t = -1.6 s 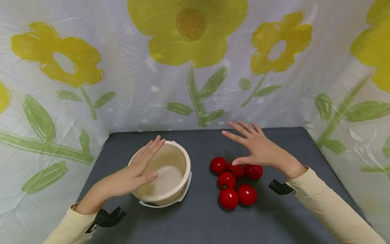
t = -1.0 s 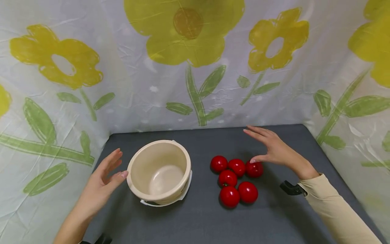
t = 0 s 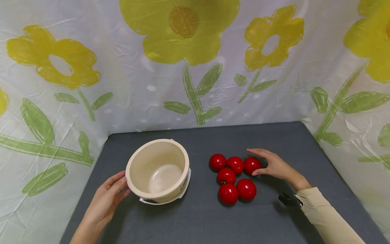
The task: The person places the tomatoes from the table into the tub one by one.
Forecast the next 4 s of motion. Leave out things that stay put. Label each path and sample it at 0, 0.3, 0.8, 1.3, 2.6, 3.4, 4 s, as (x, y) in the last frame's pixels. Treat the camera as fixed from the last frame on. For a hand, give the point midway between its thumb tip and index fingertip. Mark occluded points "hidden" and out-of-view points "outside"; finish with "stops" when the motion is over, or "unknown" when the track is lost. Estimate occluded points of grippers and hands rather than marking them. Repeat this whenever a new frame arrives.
red tomato: (252, 166) (252, 166) (252, 166) (254, 163) (230, 139) (190, 140) (164, 151)
cream plastic tub: (158, 171) (158, 171) (158, 171) (158, 171) (161, 172) (167, 172) hidden
left hand: (124, 174) (126, 175) (128, 174) (128, 174) (132, 174) (137, 174) unknown
right hand: (246, 162) (245, 164) (245, 165) (246, 163) (224, 139) (184, 140) (159, 150)

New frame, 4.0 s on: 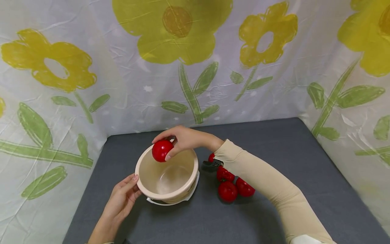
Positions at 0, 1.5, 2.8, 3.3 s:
red tomato: (162, 150) (155, 171) (164, 179) (164, 179)
right hand: (157, 150) (149, 171) (150, 172) (151, 167)

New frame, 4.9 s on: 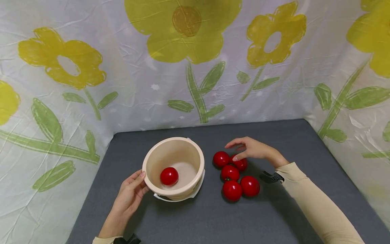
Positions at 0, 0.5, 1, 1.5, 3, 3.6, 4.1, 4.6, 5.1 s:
red tomato: (239, 163) (239, 163) (239, 162) (238, 158) (189, 136) (173, 146) (167, 157) (164, 162) (162, 166)
right hand: (225, 153) (232, 159) (233, 160) (233, 156) (183, 134) (166, 145) (160, 157) (156, 162) (154, 166)

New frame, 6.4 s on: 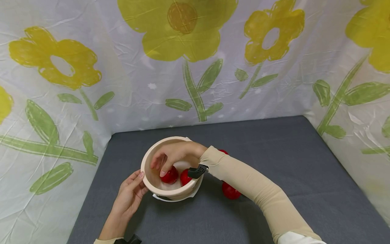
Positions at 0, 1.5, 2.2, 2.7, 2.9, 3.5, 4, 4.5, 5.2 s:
red tomato: (223, 152) (223, 152) (223, 152) (220, 158) (220, 152) (206, 130) (179, 137) (161, 142) (158, 160)
right hand: (154, 171) (209, 141) (214, 155) (213, 155) (213, 149) (199, 126) (173, 132) (154, 138) (152, 157)

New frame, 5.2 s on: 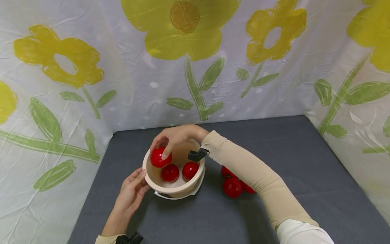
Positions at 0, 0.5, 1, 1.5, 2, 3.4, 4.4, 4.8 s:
red tomato: (160, 157) (161, 165) (163, 167) (167, 172) (180, 180) stops
right hand: (154, 155) (155, 163) (157, 166) (161, 169) (159, 168) (189, 147) (223, 166) (224, 169)

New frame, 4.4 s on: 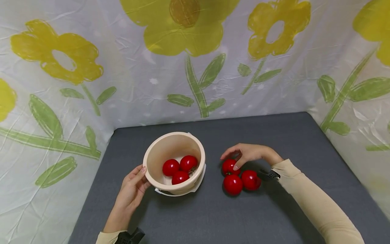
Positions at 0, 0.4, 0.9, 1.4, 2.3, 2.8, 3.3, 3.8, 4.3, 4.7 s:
red tomato: (230, 167) (230, 167) (228, 162) (222, 143) (178, 137) (162, 144) (163, 152) (164, 160) (164, 165) (167, 175)
right hand: (223, 163) (225, 166) (223, 160) (217, 140) (173, 134) (156, 141) (157, 150) (158, 159) (159, 162) (159, 162)

